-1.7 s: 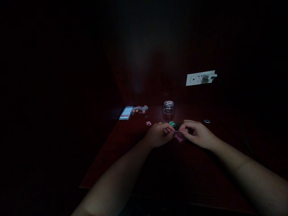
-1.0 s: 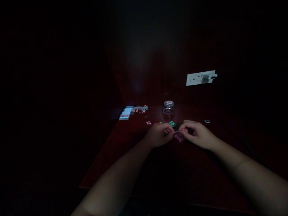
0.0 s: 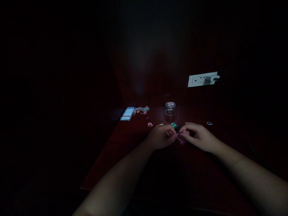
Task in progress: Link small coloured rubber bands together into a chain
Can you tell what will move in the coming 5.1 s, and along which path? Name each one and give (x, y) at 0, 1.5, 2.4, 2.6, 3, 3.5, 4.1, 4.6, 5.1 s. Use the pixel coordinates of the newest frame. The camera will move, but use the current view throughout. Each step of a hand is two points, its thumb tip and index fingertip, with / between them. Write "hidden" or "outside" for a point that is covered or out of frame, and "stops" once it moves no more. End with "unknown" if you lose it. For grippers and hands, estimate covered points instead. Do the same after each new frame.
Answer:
small purple rubber band: (179, 134) (178, 134) (178, 134) (178, 134) (178, 134) (180, 135) (180, 135) (180, 135) (207, 131)
right hand: (181, 134)/(180, 136) (181, 134)/(182, 137) (182, 135)/(182, 138) (181, 134)/(182, 137) (182, 134)/(183, 138) (182, 134)/(183, 137) (182, 134)/(183, 137) (181, 135)/(182, 137) (212, 129)/(211, 131)

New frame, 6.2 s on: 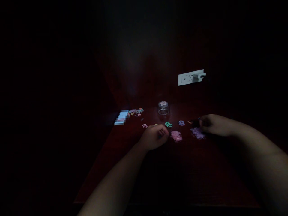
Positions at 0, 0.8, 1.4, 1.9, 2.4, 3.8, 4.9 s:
small blue rubber band: hidden (142, 120) (153, 117) (175, 129) (174, 131) (174, 132) (174, 133)
left hand: (167, 136)/(167, 136) (138, 122)/(143, 120) (150, 121)/(153, 119) (170, 131)/(175, 130) (172, 131)/(172, 131) (172, 133)/(172, 133) (172, 135)/(171, 134)
right hand: (202, 130)/(202, 130) (194, 119)/(196, 120) (187, 122)/(190, 123) (177, 130)/(179, 133) (176, 132)/(178, 135) (175, 134)/(176, 134) (175, 134)/(178, 136)

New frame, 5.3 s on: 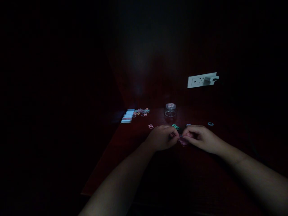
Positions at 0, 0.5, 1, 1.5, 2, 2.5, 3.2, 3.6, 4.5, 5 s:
small blue rubber band: (181, 137) (180, 138) (169, 137) (165, 138) (165, 138) hidden hidden hidden hidden hidden
left hand: (178, 138)/(177, 138) (177, 139)/(177, 139) (168, 137)/(169, 137) (163, 140)/(164, 139) (162, 141)/(165, 140) (164, 138)/(165, 139) (146, 119)/(145, 115) (145, 119)/(143, 115) (144, 120)/(143, 115) (157, 120)/(159, 120)

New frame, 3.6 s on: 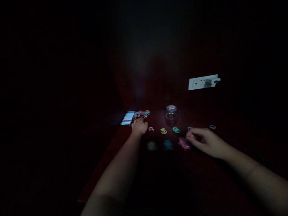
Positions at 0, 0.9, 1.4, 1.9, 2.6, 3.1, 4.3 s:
small blue rubber band: hidden hidden (162, 121) (172, 132) (175, 135) stops
left hand: (146, 122)/(144, 118) (144, 123)/(144, 118) (158, 122)/(159, 122) (169, 130)/(170, 130) (172, 135)/(173, 134) stops
right hand: (186, 138)/(190, 143) (187, 139)/(190, 142) (187, 138)/(190, 142) (186, 140)/(186, 143) (176, 138)/(175, 137) (180, 137)/(179, 138) (179, 136)/(179, 139)

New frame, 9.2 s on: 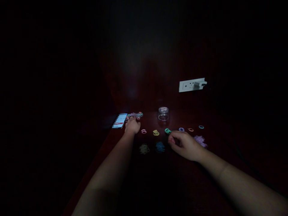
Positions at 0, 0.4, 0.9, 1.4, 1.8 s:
small thin rubber band: hidden hidden (135, 119) (163, 132) (167, 135)
left hand: (138, 122)/(137, 119) (135, 123)/(134, 117) (134, 122)/(136, 121) (160, 129)/(158, 125) (166, 136)/(164, 129)
right hand: (171, 143)/(173, 145) (171, 143)/(174, 145) (171, 143)/(172, 145) (169, 138)/(167, 135) (169, 137)/(167, 136)

